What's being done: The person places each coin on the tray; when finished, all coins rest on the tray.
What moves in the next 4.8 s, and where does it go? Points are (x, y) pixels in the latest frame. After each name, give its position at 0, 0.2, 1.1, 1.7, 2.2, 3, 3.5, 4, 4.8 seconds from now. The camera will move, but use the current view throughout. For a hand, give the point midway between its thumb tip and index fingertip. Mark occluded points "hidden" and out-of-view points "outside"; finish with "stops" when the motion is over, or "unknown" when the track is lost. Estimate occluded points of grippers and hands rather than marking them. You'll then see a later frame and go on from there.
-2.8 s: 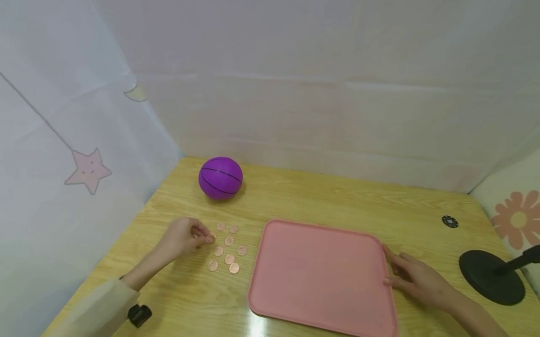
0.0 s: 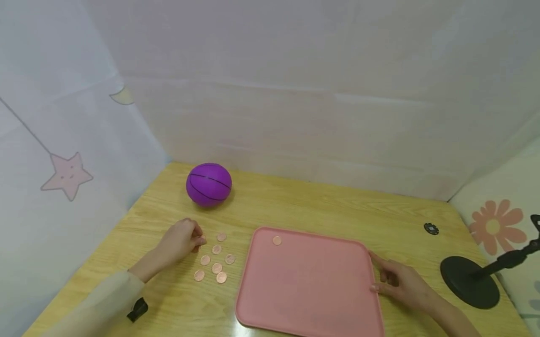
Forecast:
copper coin: hidden (202, 238) (275, 273) stops
copper coin: (197, 247) (197, 247) (197, 247) (197, 247) (197, 247) hidden hidden (182, 256) (246, 282)
left hand: (196, 239) (196, 243) (272, 270) (273, 270) (261, 246) (190, 257) (181, 247) (175, 256) (239, 284)

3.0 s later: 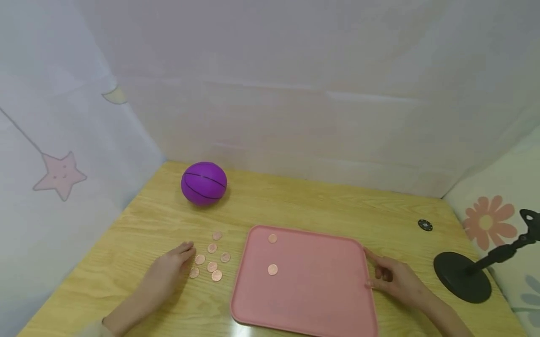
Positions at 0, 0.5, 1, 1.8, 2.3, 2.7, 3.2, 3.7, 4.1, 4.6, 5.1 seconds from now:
copper coin: hidden hidden (177, 254) (240, 279) (253, 296) (263, 309) stops
copper coin: (212, 267) (212, 267) (212, 267) (212, 267) (212, 267) (212, 267) hidden hidden hidden (212, 262) (256, 259)
left hand: (184, 256) (176, 246) (170, 254) (233, 281) (254, 306) (258, 308) (224, 258) (208, 266) (207, 272) (204, 266) (205, 264)

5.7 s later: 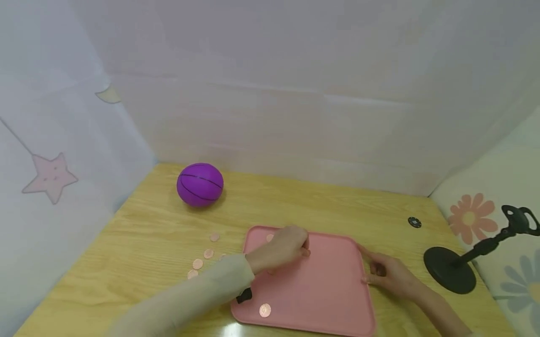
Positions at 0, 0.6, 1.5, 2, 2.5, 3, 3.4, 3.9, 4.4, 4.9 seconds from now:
copper coin: (208, 254) (208, 254) (208, 254) (208, 254) (203, 255) (198, 256) (224, 241) (258, 262) (292, 283) (295, 286)
left hand: (301, 254) (303, 255) (219, 243) (198, 266) (194, 262) (190, 257) (223, 247) (290, 281) stops

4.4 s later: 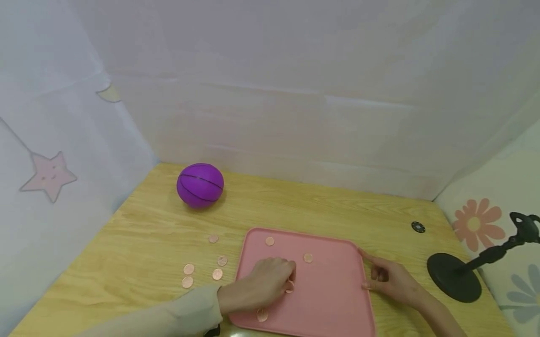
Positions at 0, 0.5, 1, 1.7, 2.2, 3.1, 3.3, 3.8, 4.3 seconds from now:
copper coin: (188, 269) (188, 269) hidden hidden (181, 268) (246, 294) (269, 308) (280, 315) (291, 322)
left hand: (285, 286) (288, 283) (232, 254) (185, 277) (175, 268) (241, 295) (263, 312) (286, 324) (287, 323)

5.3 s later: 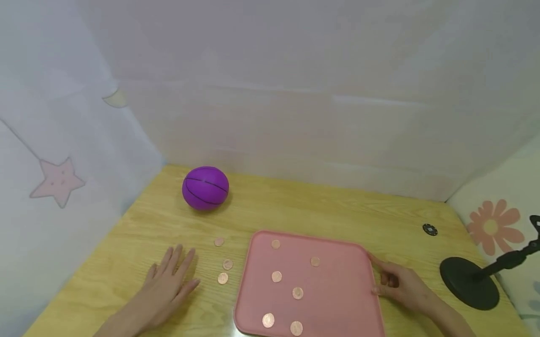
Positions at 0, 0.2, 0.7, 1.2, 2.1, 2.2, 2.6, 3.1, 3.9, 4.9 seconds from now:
copper coin: hidden hidden (176, 292) (177, 292) (262, 271) (272, 269) (313, 265) (327, 266) stops
left hand: (194, 266) (179, 284) (168, 294) (171, 296) (252, 273) (265, 274) (307, 267) (319, 268) (317, 268) (240, 254)

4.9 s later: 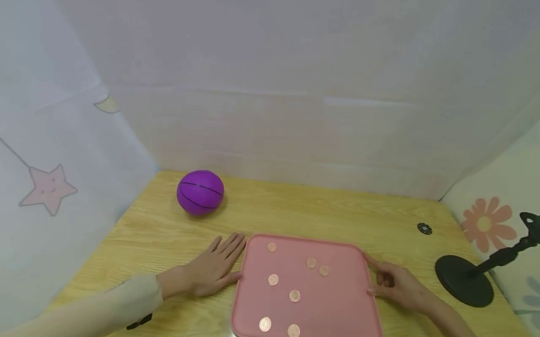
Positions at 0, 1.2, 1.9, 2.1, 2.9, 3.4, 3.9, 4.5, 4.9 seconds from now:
copper coin: hidden hidden (216, 286) (216, 286) (280, 268) (319, 258) (344, 268) stops
left hand: (236, 258) (220, 315) (211, 288) (209, 286) (219, 266) (314, 263) (339, 267) (339, 262) (272, 240)

